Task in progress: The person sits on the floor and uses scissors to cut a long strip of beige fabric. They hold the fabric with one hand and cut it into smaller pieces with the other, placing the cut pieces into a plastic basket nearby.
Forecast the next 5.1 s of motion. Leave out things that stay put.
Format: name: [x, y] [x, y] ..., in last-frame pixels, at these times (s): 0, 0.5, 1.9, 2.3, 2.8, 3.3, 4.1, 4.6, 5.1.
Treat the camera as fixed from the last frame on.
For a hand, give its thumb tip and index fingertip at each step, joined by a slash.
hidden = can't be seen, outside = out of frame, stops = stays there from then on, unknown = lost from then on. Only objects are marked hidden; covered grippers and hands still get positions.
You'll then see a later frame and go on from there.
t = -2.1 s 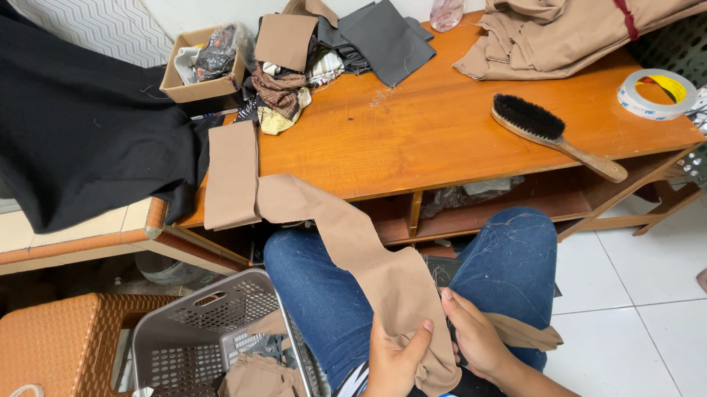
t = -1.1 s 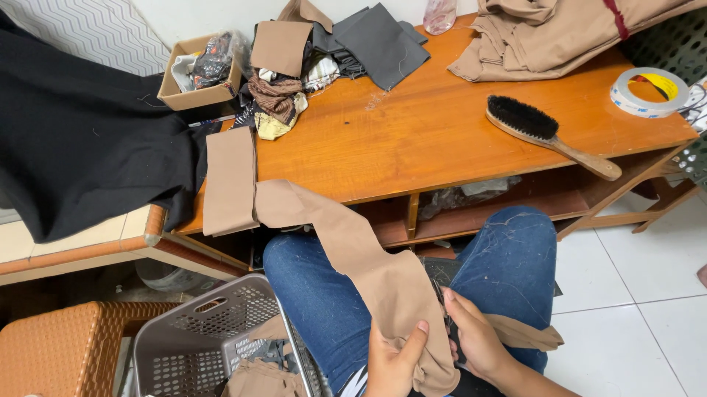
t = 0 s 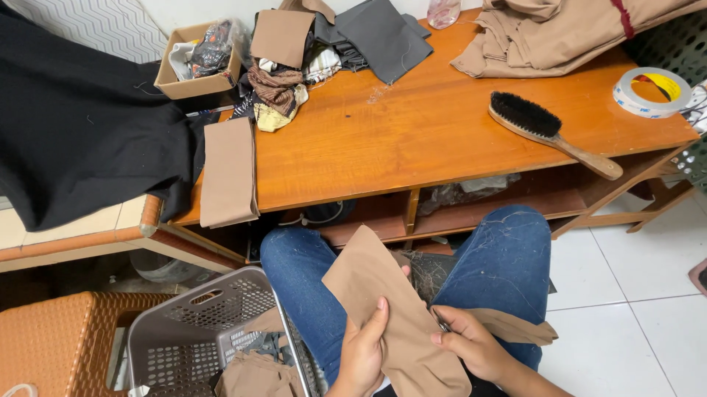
long beige fabric strip: [395, 314] [391, 317] [395, 317] [395, 317] [395, 317] [393, 322] [411, 337] [404, 335] [393, 327]
left hand: [384, 296]/[390, 267] [407, 311]/[385, 289] [421, 316]/[402, 292] [420, 315]/[408, 294] [422, 316]/[404, 294] [404, 313]/[377, 275] [364, 296]/[404, 294] [355, 312]/[405, 299] [405, 311]/[417, 300]
right hand: [430, 333]/[426, 335] [428, 340]/[443, 347] [435, 312]/[407, 306] [434, 309]/[401, 309] [434, 309]/[403, 310] [422, 324]/[431, 333] [427, 320]/[437, 330] [424, 343]/[430, 352] [433, 320]/[444, 333]

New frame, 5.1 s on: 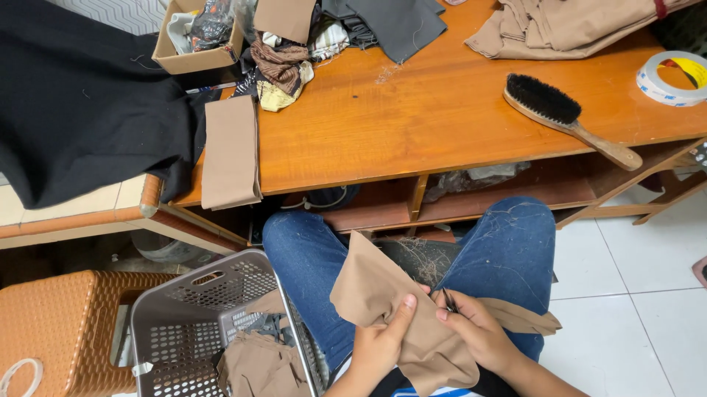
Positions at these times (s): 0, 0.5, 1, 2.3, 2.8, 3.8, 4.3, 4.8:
small black scissors (thread snips): [450, 302] [440, 314] stops
left hand: [412, 299]/[424, 288] [422, 305]/[421, 290] [425, 305]/[418, 294] [429, 309]/[423, 301] [429, 307]/[424, 300] [429, 306]/[425, 299] [429, 305]/[425, 297] [414, 295]/[419, 282]
right hand: [438, 308]/[450, 322] [443, 302]/[417, 300] [441, 303]/[415, 309] [438, 299]/[426, 322] [439, 297]/[422, 317] [438, 297]/[422, 317] [438, 296]/[417, 313] [428, 324]/[413, 316]

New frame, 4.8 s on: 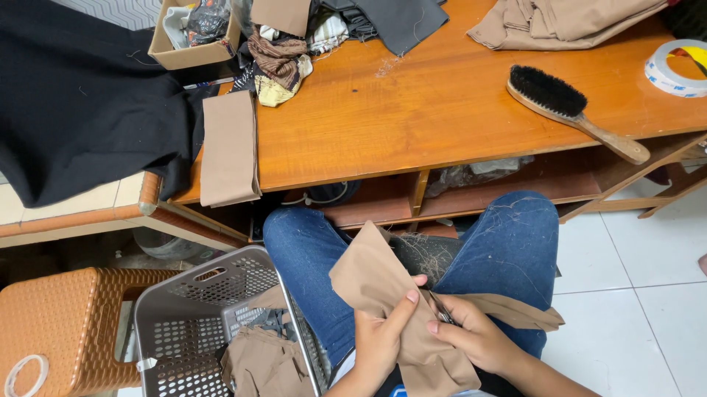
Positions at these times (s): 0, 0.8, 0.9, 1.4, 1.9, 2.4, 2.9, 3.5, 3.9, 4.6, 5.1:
long beige fabric strip: [400, 309] [406, 301] [406, 302] [408, 303] [408, 302] [409, 302] [409, 302] [409, 307] [421, 317] [404, 305] [411, 306]
small black scissors (thread snips): [444, 314] [445, 312] [446, 314] [447, 314] [446, 313] [447, 313] [447, 311] [446, 304] [453, 314] [452, 306] [465, 290]
left hand: [413, 293]/[419, 279] [416, 294]/[379, 263] [417, 293]/[378, 260] [419, 294]/[380, 259] [419, 293]/[385, 261] [421, 293]/[387, 260] [421, 295]/[380, 257] [397, 302]/[329, 259] [390, 284]/[429, 287] [422, 297]/[405, 261] [437, 308]/[422, 271]
right hand: [428, 322]/[413, 313] [444, 285]/[416, 299] [442, 286]/[417, 300] [443, 284]/[426, 306] [442, 283]/[422, 301] [442, 282]/[426, 303] [443, 279]/[421, 296] [424, 305]/[428, 313] [436, 316]/[449, 326] [437, 315]/[428, 312] [448, 293]/[439, 293]

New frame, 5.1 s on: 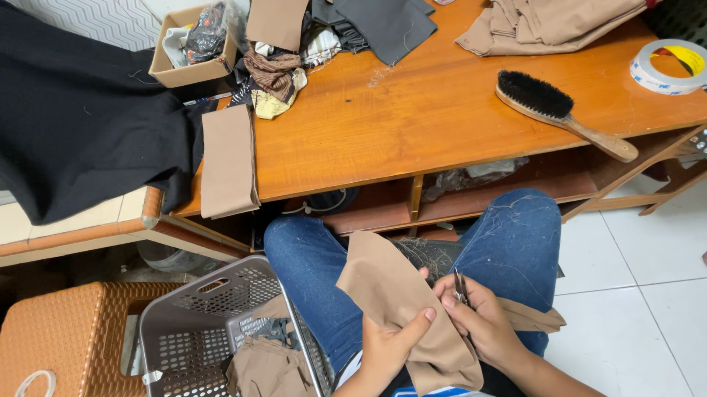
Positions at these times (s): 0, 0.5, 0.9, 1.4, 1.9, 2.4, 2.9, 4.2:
small black scissors (thread snips): [461, 292] [463, 295] [453, 316] [451, 316] [451, 314] [453, 314] [452, 313] [466, 298]
left hand: [432, 310]/[417, 274] [432, 312]/[415, 275] [431, 310]/[425, 288] [431, 310]/[427, 290] [430, 309]/[427, 289] [432, 307]/[427, 283] [439, 312]/[431, 279] [445, 314]/[425, 269]
right hand: [444, 296]/[436, 295] [462, 279]/[438, 292] [450, 301]/[420, 299] [447, 297]/[423, 315] [446, 294]/[415, 305] [451, 296]/[426, 285] [449, 287]/[417, 283] [439, 305]/[442, 298]

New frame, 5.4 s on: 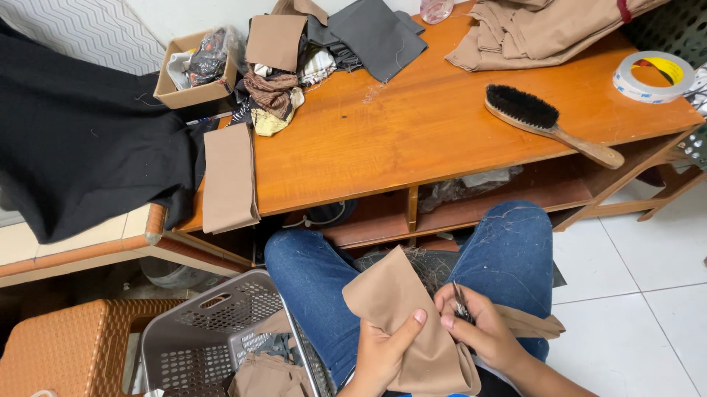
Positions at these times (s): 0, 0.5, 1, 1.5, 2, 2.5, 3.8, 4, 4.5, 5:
long beige fabric strip: [411, 320] [415, 322] [408, 320] [411, 321] [412, 320] [412, 321] [407, 320] [410, 322] [412, 323] [418, 334]
small black scissors (thread snips): [462, 305] [461, 290] [459, 310] [453, 325] [451, 323] [451, 323] [459, 301] [461, 301] [466, 290] [463, 305]
left hand: [420, 313]/[412, 290] [428, 317]/[418, 286] [424, 315]/[413, 292] [427, 315]/[418, 292] [428, 316]/[420, 292] [429, 316]/[419, 293] [421, 316]/[394, 284] [426, 320]/[387, 282] [429, 320]/[348, 267] [382, 304]/[428, 301]
right hand: [443, 314]/[436, 310] [435, 294]/[435, 298] [457, 288]/[442, 312] [445, 301]/[414, 313] [445, 299]/[414, 317] [444, 298]/[415, 319] [438, 304]/[434, 307] [435, 304]/[435, 306] [448, 292]/[439, 298] [439, 312]/[441, 315]

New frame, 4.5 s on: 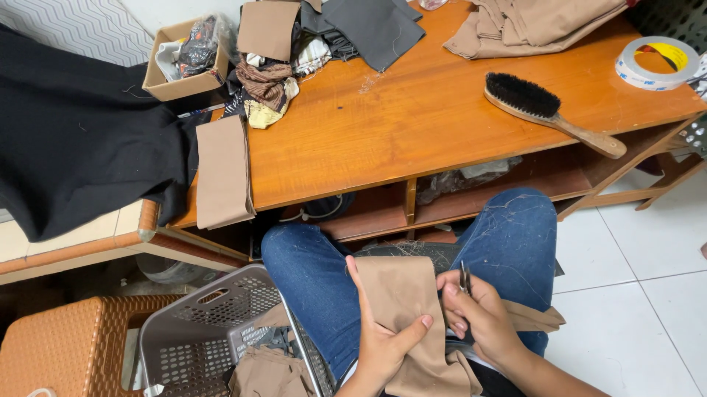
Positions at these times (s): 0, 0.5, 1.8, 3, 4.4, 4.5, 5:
long beige fabric strip: [411, 318] [416, 328] [397, 310] [394, 313] [396, 309] stops
small black scissors (thread snips): [465, 283] [462, 299] [465, 293] [447, 322] stops
left hand: [428, 315]/[345, 262] [380, 299]/[426, 295] [415, 311]/[423, 285] [419, 311]/[393, 269] [423, 311]/[394, 266] [424, 312]/[395, 265] [426, 311]/[402, 270]
right hand: [446, 286]/[438, 291] [438, 306]/[440, 309] [442, 297]/[445, 307] [440, 301]/[442, 329] stops

